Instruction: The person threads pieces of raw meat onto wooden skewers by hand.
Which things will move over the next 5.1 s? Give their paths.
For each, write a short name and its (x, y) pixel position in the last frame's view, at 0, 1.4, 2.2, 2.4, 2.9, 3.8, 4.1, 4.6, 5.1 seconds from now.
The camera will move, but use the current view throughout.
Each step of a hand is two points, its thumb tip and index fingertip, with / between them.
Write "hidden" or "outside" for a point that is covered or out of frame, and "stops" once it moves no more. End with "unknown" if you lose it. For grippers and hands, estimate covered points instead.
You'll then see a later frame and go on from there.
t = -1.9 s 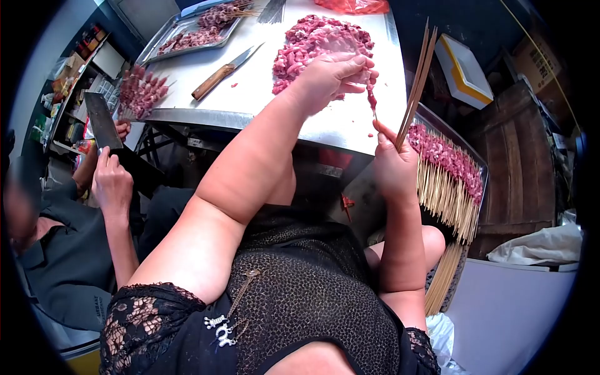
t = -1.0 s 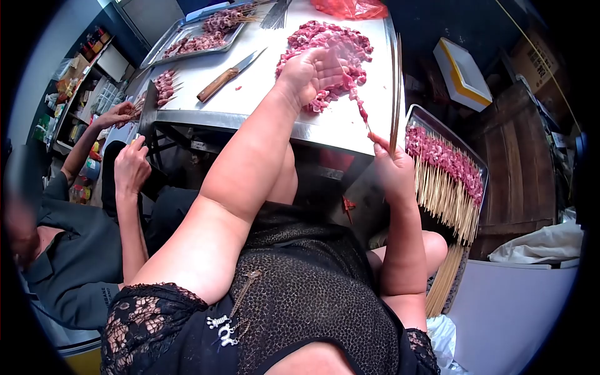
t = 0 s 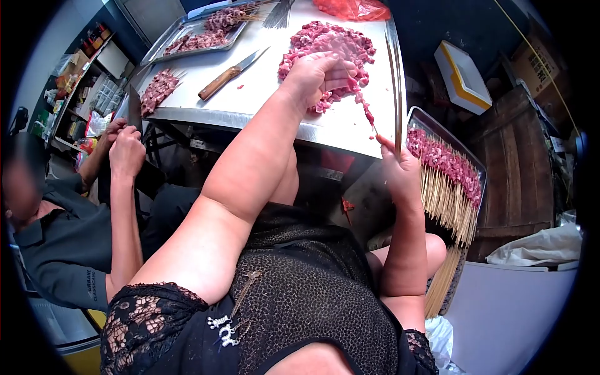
wooden skewer with meat: (365, 105) (365, 103) (364, 122) (385, 117) stops
wooden skewer with meat: hidden hidden hidden hidden hidden (342, 100) (350, 104) (355, 102) (361, 108)
bunch of bare wooden skewers: (398, 101) (405, 106) (407, 115) (437, 117) (469, 123) (383, 111) (385, 112) (390, 114) (393, 108)
left hand: (335, 54)/(344, 58) (356, 67)/(364, 63) (364, 60)/(376, 65) (324, 39)/(343, 46) (329, 91)/(327, 87) (321, 47)/(325, 49) (323, 49)/(327, 52) (338, 58)/(339, 55) (336, 59)/(338, 58)
right hand: (384, 148)/(378, 139) (378, 149)/(376, 136) (368, 153)/(359, 140) (403, 153)/(398, 139) (436, 152)/(424, 139) (366, 151)/(365, 148) (365, 154)/(368, 154) (368, 146)/(371, 147) (377, 144)/(377, 142)

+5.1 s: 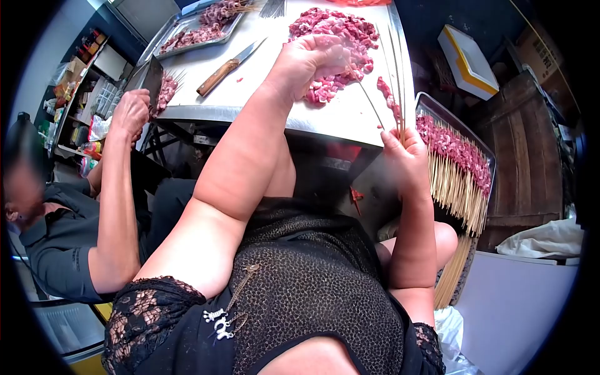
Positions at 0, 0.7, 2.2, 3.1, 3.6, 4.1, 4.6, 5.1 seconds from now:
wooden skewer with meat: (367, 97) (360, 99) (365, 103) (346, 105) (359, 108) (392, 101) (358, 98) (352, 96)
bunch of bare wooden skewers: (400, 96) (385, 101) (397, 104) (380, 107) (395, 102) (426, 103) (389, 102) (386, 98)
left hand: (337, 46)/(340, 44) (352, 60)/(353, 55) (358, 64)/(370, 71) (331, 54)/(344, 55) (355, 68)/(368, 74) (356, 58)/(350, 62) (320, 48)/(326, 51) (321, 38)/(332, 41)
right hand: (385, 133)/(385, 131) (369, 141)/(368, 133) (371, 146)/(365, 134) (354, 148)/(349, 137) (362, 144)/(357, 131) (391, 138)/(386, 124) (371, 141)/(365, 129) (368, 146)/(364, 134)

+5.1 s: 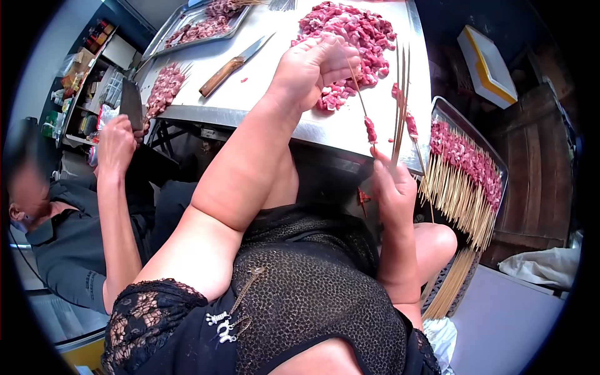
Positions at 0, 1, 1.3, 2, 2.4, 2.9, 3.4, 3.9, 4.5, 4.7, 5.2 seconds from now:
wooden skewer with meat: (363, 108) (369, 107) (370, 107) (370, 104) (368, 107) (364, 106) (365, 107) (364, 112) (372, 113) (376, 121) (345, 133)
bunch of bare wooden skewers: (400, 112) (403, 114) (404, 114) (402, 113) (396, 114) (395, 113) (396, 114) (395, 112) (419, 108) (419, 112) (386, 144)
left hand: (330, 40)/(343, 44) (348, 50)/(358, 54) (347, 49)/(362, 59) (350, 49)/(365, 54) (347, 53)/(366, 58) (342, 44)/(354, 47) (347, 53)/(364, 61) (349, 59)/(362, 67) (369, 80)/(376, 88) (375, 107)/(383, 115) (346, 115)/(352, 127)
right hand: (377, 165)/(373, 150) (385, 164)/(382, 151) (386, 162)/(384, 149) (382, 159)/(383, 147) (379, 161)/(380, 148) (379, 162)/(379, 150) (377, 160)/(377, 147) (375, 158)/(376, 144) (376, 159)/(371, 144) (378, 157)/(371, 143) (350, 196)/(345, 181)

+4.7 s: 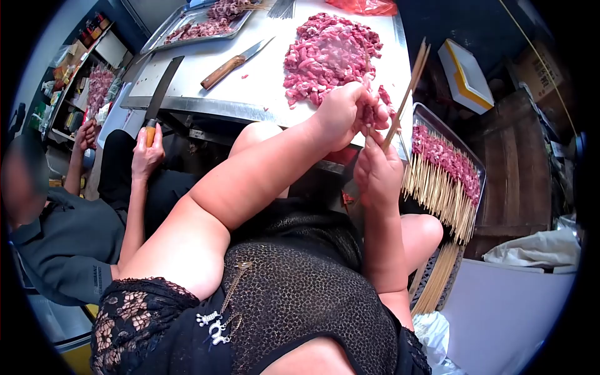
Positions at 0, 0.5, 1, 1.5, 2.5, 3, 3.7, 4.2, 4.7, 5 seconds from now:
wooden skewer with meat: (368, 108) (348, 114) (373, 90) (361, 108) (373, 123) (373, 122) (367, 109) (385, 108) (390, 122) (390, 122)
bunch of bare wooden skewers: (404, 101) (378, 126) (405, 105) (390, 136) (404, 133) (403, 130) (398, 124) (422, 128) (459, 200) (368, 191)
left hand: (369, 95)/(375, 101) (345, 102)/(350, 111) (305, 50)/(308, 48) (323, 31)/(332, 37) (342, 53)/(356, 59) (350, 59)/(365, 66) (350, 60)/(366, 69) (350, 65)/(358, 67) (342, 71)/(348, 68) (344, 89)/(339, 86)
right hand: (371, 139)/(364, 128) (347, 173)/(342, 161) (370, 149)/(365, 138) (370, 162)/(364, 151) (385, 179)/(383, 168) (378, 176)/(377, 164) (371, 162)/(370, 148) (391, 169)/(391, 153) (418, 225)/(411, 211) (348, 232)/(337, 233)

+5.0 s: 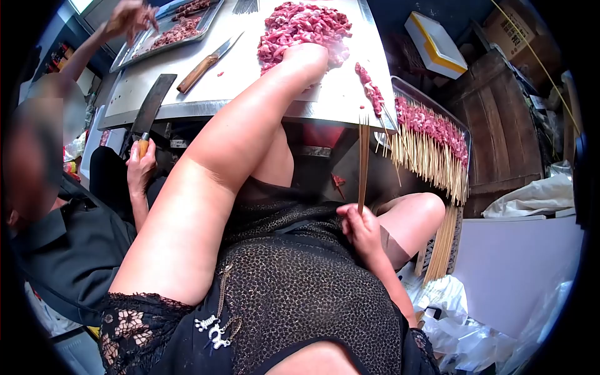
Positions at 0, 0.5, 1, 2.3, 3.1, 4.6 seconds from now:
wooden skewer with meat: hidden (345, 86) (329, 83) (341, 91) (335, 87) (356, 70)
bunch of bare wooden skewers: (363, 164) (361, 80) (360, 84) (363, 89) (367, 86) (389, 74)
left hand: (321, 70)/(316, 68) (294, 34)/(304, 39) (306, 32)/(312, 31) (317, 39)/(327, 41) (316, 37)/(323, 39) (317, 40)/(316, 38)
right hand: (350, 209)/(339, 211) (356, 123)/(345, 131) (353, 133)/(348, 123) (358, 132)/(356, 122) (355, 135)/(351, 125) (363, 118)/(357, 106)

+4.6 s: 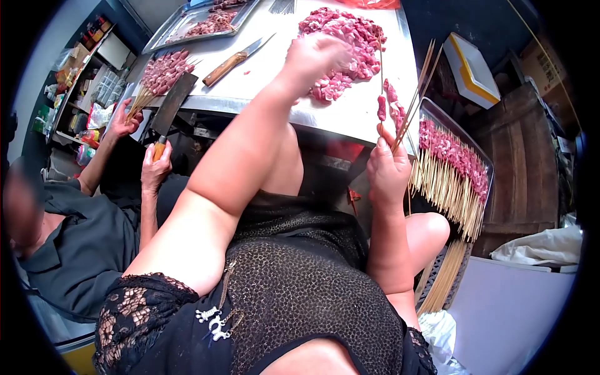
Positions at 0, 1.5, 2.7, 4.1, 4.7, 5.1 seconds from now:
wooden skewer with meat: (382, 89) (360, 101) (370, 97) (364, 101) stops
bunch of bare wooden skewers: (416, 98) (390, 109) (402, 104) (394, 107) stops
left hand: (345, 53)/(345, 50) (335, 37)/(343, 44) (344, 45)/(351, 39) (363, 55)/(368, 55) (348, 44)/(349, 35) (347, 46)/(358, 50)
right hand: (382, 141)/(378, 127) (369, 152)/(364, 140) (376, 151)/(373, 140) (371, 153)/(366, 141) (368, 151)/(364, 139) (375, 153)/(372, 142)

